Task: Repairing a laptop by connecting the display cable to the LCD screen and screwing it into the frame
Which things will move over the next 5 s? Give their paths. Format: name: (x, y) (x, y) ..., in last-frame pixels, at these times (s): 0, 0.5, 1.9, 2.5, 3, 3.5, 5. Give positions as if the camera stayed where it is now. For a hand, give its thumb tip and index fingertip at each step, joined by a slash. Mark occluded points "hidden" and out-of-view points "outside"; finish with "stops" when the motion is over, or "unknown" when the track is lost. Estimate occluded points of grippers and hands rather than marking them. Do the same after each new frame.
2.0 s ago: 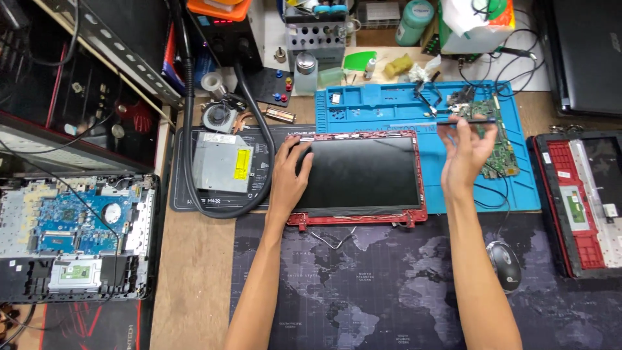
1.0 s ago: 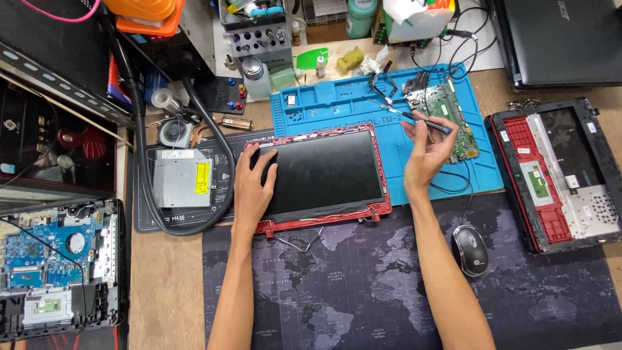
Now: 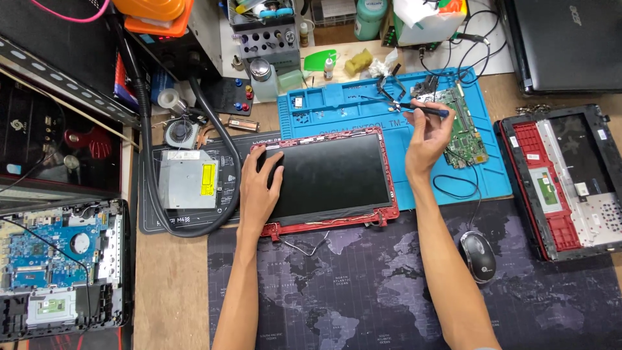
dark-handled precision screwdriver: (410, 106) (411, 106) (365, 134) (364, 135) (362, 135) (391, 142) (436, 184)
left hand: (280, 168)/(281, 155) (280, 168)/(280, 155) (301, 170)/(302, 168) (306, 170)/(303, 168) (304, 168)/(303, 166) (260, 180)/(261, 169) (394, 213)/(387, 192)
right hand: (420, 108)/(427, 106) (422, 108)/(431, 105) (381, 120)/(392, 118) (381, 126)/(388, 119) (379, 125)/(385, 118) (408, 135)/(413, 133) (437, 182)/(473, 169)

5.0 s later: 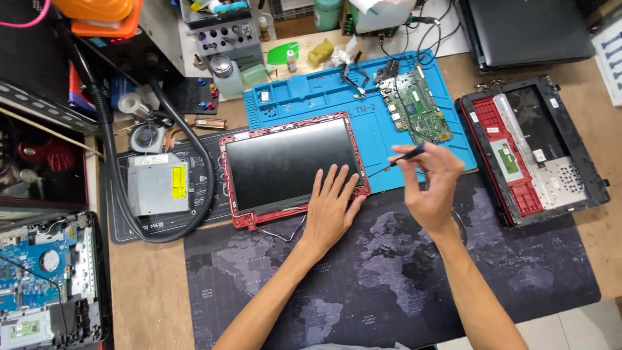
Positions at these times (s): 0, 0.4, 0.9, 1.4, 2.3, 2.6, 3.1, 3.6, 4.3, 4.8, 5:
dark-handled precision screwdriver: (398, 161) (384, 159) (381, 158) (378, 157) (376, 157) (373, 156) (368, 152) (240, 81) (192, 42) hidden hidden
left hand: (366, 197)/(358, 176) (369, 200)/(358, 176) (368, 201)/(358, 176) (368, 202)/(357, 176) (367, 203)/(356, 176) (367, 203)/(356, 176) (336, 206)/(328, 191) (333, 210)/(322, 191) (327, 211)/(319, 191) (331, 211)/(324, 191) (333, 211)/(326, 191)
right hand: (400, 160)/(430, 143) (388, 155)/(402, 142) (386, 152)/(401, 142) (389, 148)/(396, 143) (387, 148)/(396, 144) (380, 146)/(390, 140) (369, 144)/(381, 130) (241, 83)/(244, 76) (200, 62)/(191, 58) (375, 74)/(374, 67) (387, 72)/(388, 68)

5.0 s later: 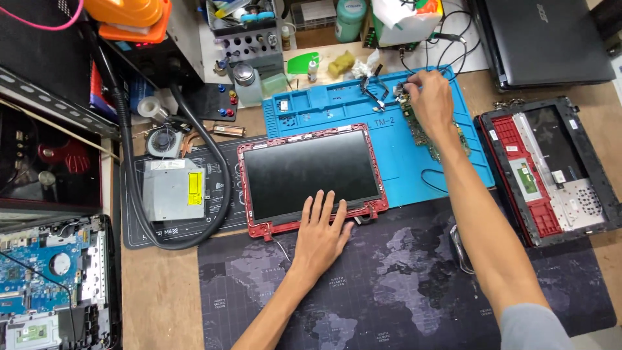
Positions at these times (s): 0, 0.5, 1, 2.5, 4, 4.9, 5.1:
LCD screen in red laptop lid frame: (311, 178) (311, 178) (311, 178) (311, 178) (311, 178) (296, 182) (293, 183)
small metal laptop hinge: hidden (399, 93) (412, 84) (398, 95) (356, 207) (371, 178) (367, 186)
left hand: (351, 223)/(345, 202) (353, 223)/(346, 203) (353, 224)/(346, 203) (352, 224)/(346, 204) (339, 204)/(349, 200) (253, 234)/(251, 221) (259, 233)/(256, 219)
right hand: (407, 85)/(409, 81) (399, 89)/(399, 85) (429, 78)/(421, 74) (397, 98)/(397, 92) (370, 215)/(368, 215) (376, 184)/(379, 185) (371, 192)/(373, 193)

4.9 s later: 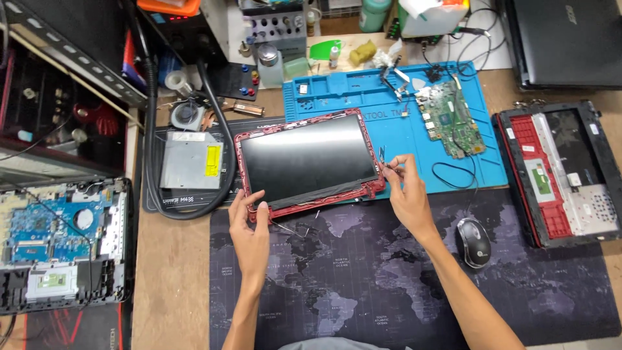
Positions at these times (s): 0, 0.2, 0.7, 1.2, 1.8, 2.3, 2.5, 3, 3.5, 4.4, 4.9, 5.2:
small metal laptop hinge: (383, 162) (378, 170) (383, 180) (385, 178) (384, 179) (373, 186) (371, 188) (371, 195) stops
left hand: (264, 206)/(264, 193) (270, 205)/(268, 192) (358, 208)/(364, 193) (356, 204)/(359, 199) (363, 202)/(361, 200) (355, 209)/(364, 200) (356, 208)/(363, 200) (356, 210)/(364, 197) stops
right hand: (387, 169)/(390, 170) (381, 176)/(384, 177) (390, 190)/(389, 187) (391, 188)/(394, 186) (392, 188)/(393, 186) (386, 194)/(381, 191) (385, 195)/(376, 194) (382, 199)/(377, 200) (380, 197)/(376, 198) stops

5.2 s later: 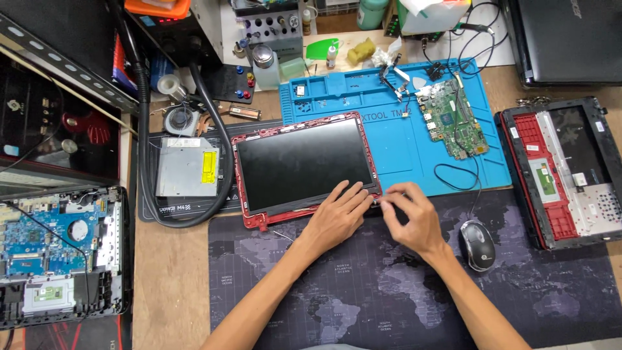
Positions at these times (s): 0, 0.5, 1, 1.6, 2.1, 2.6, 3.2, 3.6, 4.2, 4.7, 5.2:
dark-handled precision screwdriver: hidden hidden (265, 33) (393, 55) (380, 67) (372, 68) (397, 107) (462, 106) (441, 127) (441, 163) (434, 175)
right hand: (382, 201)/(381, 202) (279, 102)/(255, 81) (259, 63)/(254, 30) (393, 64)/(390, 50) (377, 70)/(384, 74) (375, 73)/(376, 72) (391, 113)/(388, 113) (458, 103)/(463, 88) (453, 128)/(461, 124) (458, 157)/(466, 150) (450, 170)/(456, 161)

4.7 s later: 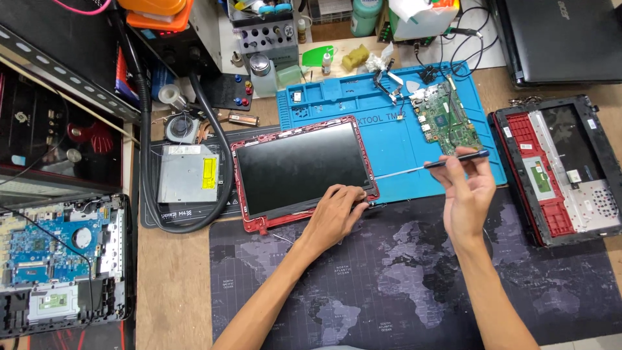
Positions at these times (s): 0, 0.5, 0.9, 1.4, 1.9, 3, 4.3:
dark-handled precision screwdriver: (434, 164) (428, 176) (430, 180) (419, 187) (410, 189) (397, 183) (393, 180)
right hand: (451, 158)/(459, 151) (444, 171)/(449, 162) (444, 177)/(451, 166) (419, 191)/(442, 168) (419, 189)/(442, 180) (404, 178)/(415, 175) (399, 177)/(413, 164)

